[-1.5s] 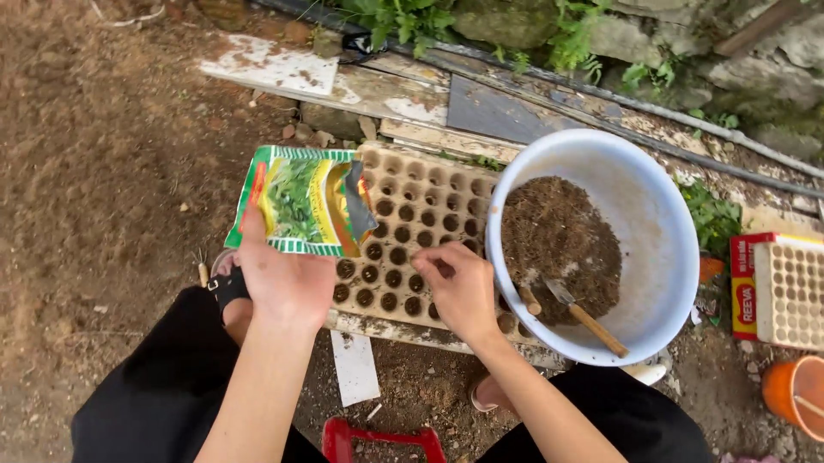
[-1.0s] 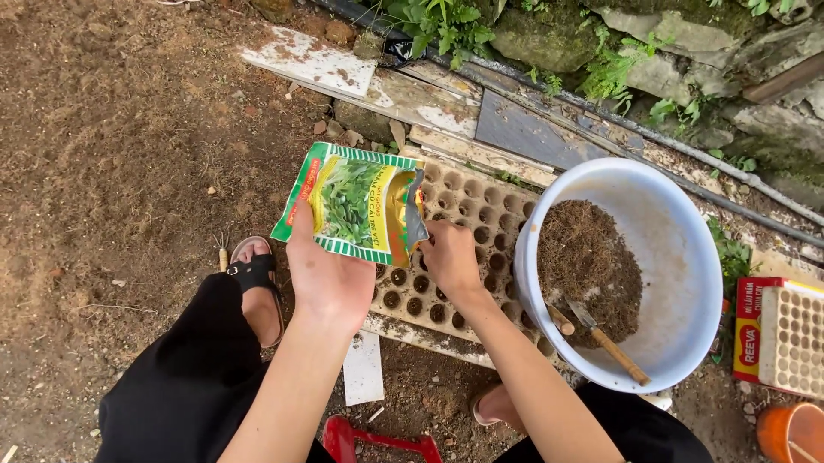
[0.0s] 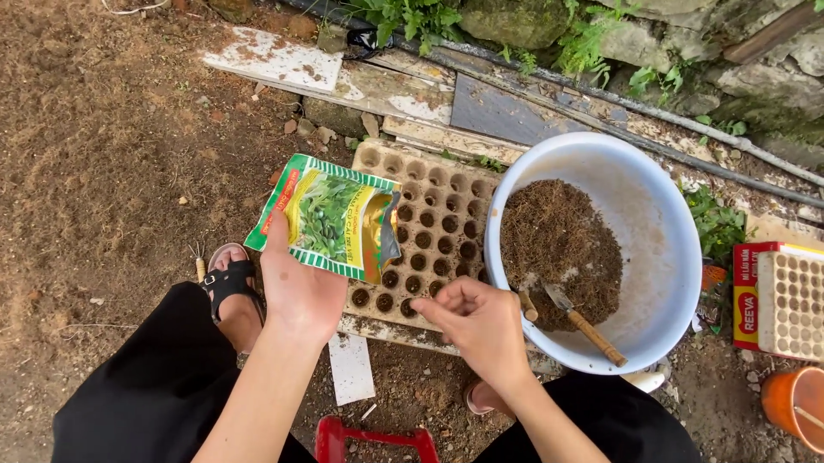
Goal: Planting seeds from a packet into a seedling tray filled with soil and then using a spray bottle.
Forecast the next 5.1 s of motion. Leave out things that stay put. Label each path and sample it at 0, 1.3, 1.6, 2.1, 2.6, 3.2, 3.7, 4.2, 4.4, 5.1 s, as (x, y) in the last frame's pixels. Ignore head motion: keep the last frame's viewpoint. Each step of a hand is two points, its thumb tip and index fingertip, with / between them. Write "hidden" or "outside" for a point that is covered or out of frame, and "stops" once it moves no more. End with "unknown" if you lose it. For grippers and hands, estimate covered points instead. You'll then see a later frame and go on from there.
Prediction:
green and yellow seed packet: (327, 219) (430, 290) (425, 288) (408, 276) (289, 199) (303, 202) (301, 202) (366, 232) (405, 252) (413, 266)
left hand: (279, 214)/(318, 186) (399, 265)/(411, 274) (394, 261)/(417, 258) (374, 252)/(403, 253) (222, 184)/(265, 185) (232, 216)/(268, 214) (236, 211)/(275, 204) (324, 213)/(361, 200) (369, 220)/(394, 220) (388, 231)/(417, 235)
right hand: (420, 305)/(432, 317) (460, 312)/(441, 298) (468, 312)/(442, 296) (459, 315)/(422, 295) (414, 220)/(409, 222) (421, 233)/(413, 236) (413, 234)/(410, 231) (444, 293)/(443, 268) (443, 312)/(435, 310) (459, 329)/(455, 331)

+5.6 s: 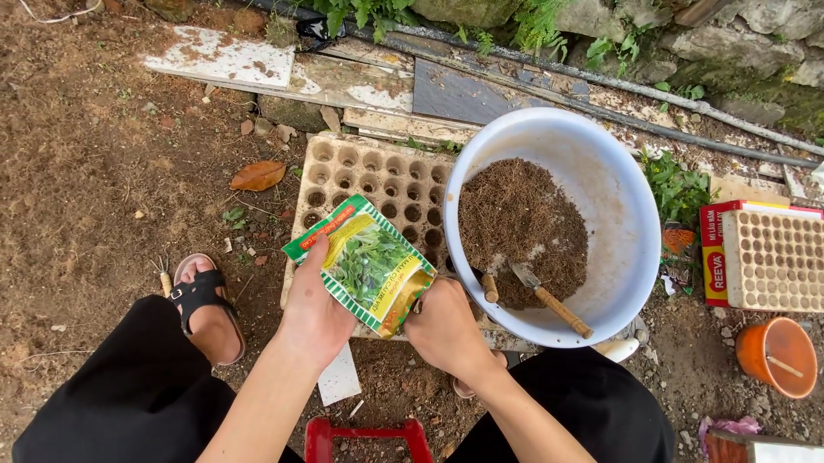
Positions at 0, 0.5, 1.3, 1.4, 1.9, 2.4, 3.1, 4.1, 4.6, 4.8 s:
green and yellow seed packet: (362, 264) (258, 228) (277, 227) (290, 233) (384, 267) (380, 270) (372, 282) (346, 265) (220, 224) (216, 228)
left hand: (323, 242)/(356, 240) (202, 232)/(234, 215) (215, 222)/(258, 205) (232, 229)/(273, 211) (339, 249)/(374, 252) (340, 243)/(354, 269) (330, 260)/(363, 266) (301, 261)/(340, 255) (152, 240)/(203, 209) (142, 245)/(200, 211)
right hand: (415, 314)/(409, 326) (387, 261)/(382, 262) (378, 246)/(366, 235) (381, 255)/(375, 235) (414, 296)/(398, 270) (392, 300)/(371, 281) (392, 327)/(366, 302) (383, 283)/(368, 270) (343, 197)/(343, 199) (342, 205)/(340, 205)

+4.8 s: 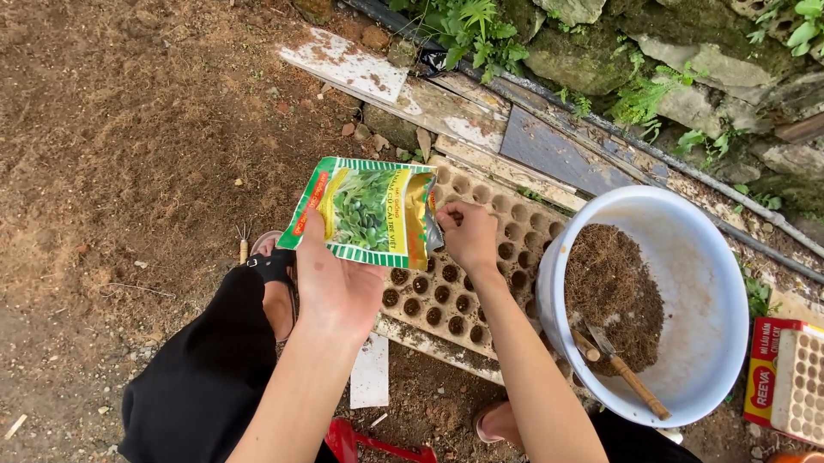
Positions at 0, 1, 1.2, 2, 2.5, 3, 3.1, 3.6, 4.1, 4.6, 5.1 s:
green and yellow seed packet: (364, 213) (376, 213) (387, 215) (480, 299) (469, 307) (445, 289) (442, 290) (367, 226) (387, 228) (443, 265) (462, 314)
left hand: (309, 212)/(351, 194) (326, 209)/(363, 195) (339, 205)/(372, 195) (460, 265)/(476, 269) (449, 287)/(446, 303) (419, 276)/(401, 286) (418, 275)/(399, 291) (327, 247)/(341, 242) (342, 247)/(359, 242) (409, 244)/(431, 252) (450, 294)/(463, 296)
right hand: (437, 219)/(434, 218) (447, 216)/(447, 216) (456, 238)/(451, 241) (494, 351)/(490, 310) (488, 338)/(487, 309) (468, 324)/(464, 286) (463, 321)/(463, 282) (482, 239)/(479, 235) (486, 240)/(480, 231) (497, 319)/(492, 302) (473, 356)/(472, 308)

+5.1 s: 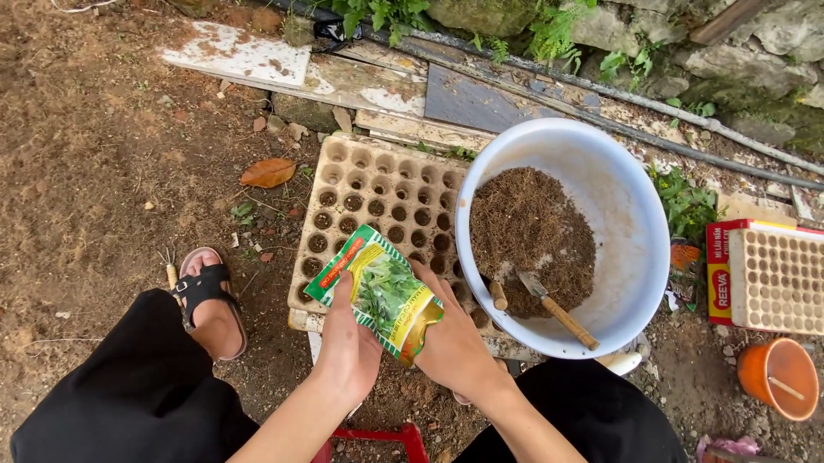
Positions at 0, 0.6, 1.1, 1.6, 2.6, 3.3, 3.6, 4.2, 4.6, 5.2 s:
green and yellow seed packet: (375, 291) (369, 276) (284, 225) (277, 222) (287, 224) (273, 235) (278, 235) (377, 294) (363, 332) (376, 399)
left hand: (349, 273)/(374, 272) (332, 258)/(362, 253) (237, 254)/(268, 246) (223, 244)/(258, 240) (232, 246)/(267, 238) (232, 224)/(262, 201) (242, 222)/(268, 204) (363, 265)/(371, 268) (372, 337)/(357, 292) (343, 383)/(350, 373)
right hand: (398, 330)/(387, 282) (380, 304)/(395, 252) (401, 205)/(396, 204) (403, 216)/(398, 205) (390, 210)/(388, 207) (412, 362)/(381, 351) (381, 362)/(399, 369) (417, 342)/(413, 339) (391, 372)/(391, 368) (434, 421)/(427, 390)

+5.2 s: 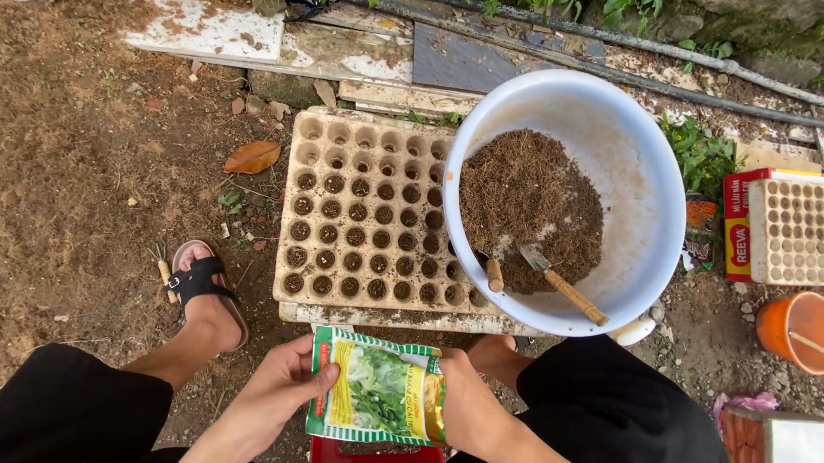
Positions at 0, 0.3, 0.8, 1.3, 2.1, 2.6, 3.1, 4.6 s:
green and yellow seed packet: (377, 387) (387, 378) (386, 375) (382, 365) (295, 288) (270, 252) (289, 258) (380, 323)
left hand: (341, 373)/(349, 362) (355, 361)/(364, 330) (365, 359)/(375, 340) (360, 349)/(369, 322) (255, 291)/(263, 283) (218, 267)/(226, 256) (238, 267)/(245, 255) (348, 292)/(353, 266)
right hand: (439, 406)/(431, 374) (424, 394)/(425, 397) (436, 392)/(432, 396) (450, 396)/(447, 406) (427, 311)/(426, 300) (394, 247)/(392, 236) (393, 253)/(388, 237) (396, 340)/(388, 326)

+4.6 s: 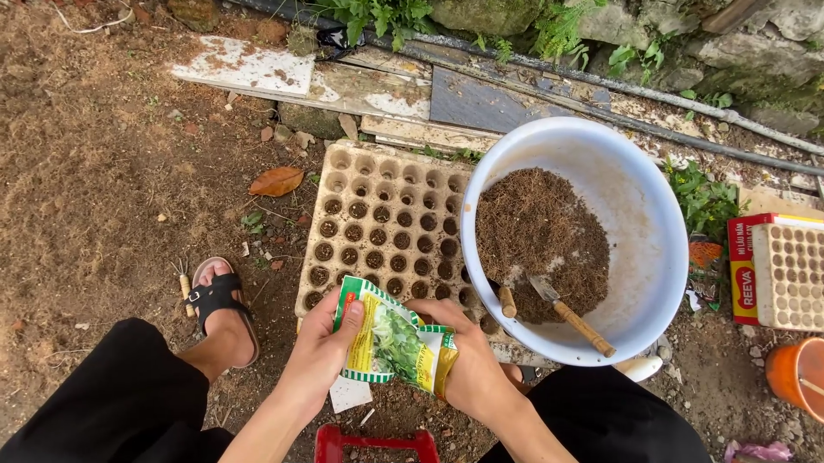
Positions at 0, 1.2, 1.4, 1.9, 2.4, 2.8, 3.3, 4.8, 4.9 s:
green and yellow seed packet: (391, 338) (329, 282) (336, 289) (390, 342) (397, 343) (375, 322) (332, 278) (399, 339) (401, 340)
left hand: (363, 307)/(368, 283) (274, 275)/(290, 266) (285, 276)/(299, 266) (353, 305)/(363, 290) (368, 315)/(370, 287) (338, 297)/(352, 295) (284, 263)/(294, 245) (376, 318)/(348, 283) (378, 319)/(351, 286)
right hand: (406, 356)/(399, 341) (440, 319)/(428, 320) (428, 315)/(423, 309) (416, 354)/(395, 336) (410, 363)/(400, 342) (437, 329)/(423, 322) (435, 296)/(429, 291) (415, 354)/(409, 296) (418, 350)/(406, 303)

